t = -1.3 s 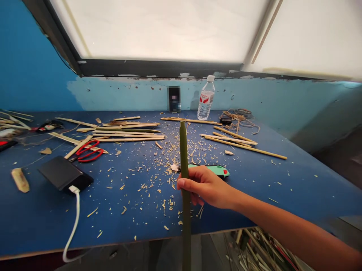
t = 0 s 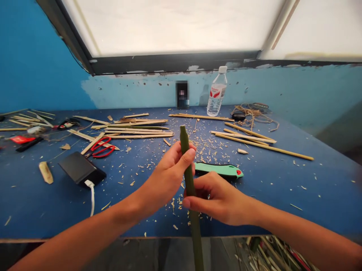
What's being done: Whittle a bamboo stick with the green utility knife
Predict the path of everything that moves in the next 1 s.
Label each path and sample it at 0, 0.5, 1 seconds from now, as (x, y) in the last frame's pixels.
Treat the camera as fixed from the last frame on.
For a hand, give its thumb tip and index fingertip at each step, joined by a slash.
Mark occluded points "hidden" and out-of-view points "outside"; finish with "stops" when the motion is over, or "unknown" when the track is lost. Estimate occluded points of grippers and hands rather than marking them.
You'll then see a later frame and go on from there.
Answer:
flat green bamboo stick: (191, 197) (171, 191) (163, 181)
left hand: (196, 148)/(193, 149) (183, 149)/(185, 161) (169, 143)/(176, 161)
right hand: (181, 208)/(198, 210) (180, 219)/(177, 221) (181, 128)/(182, 123)

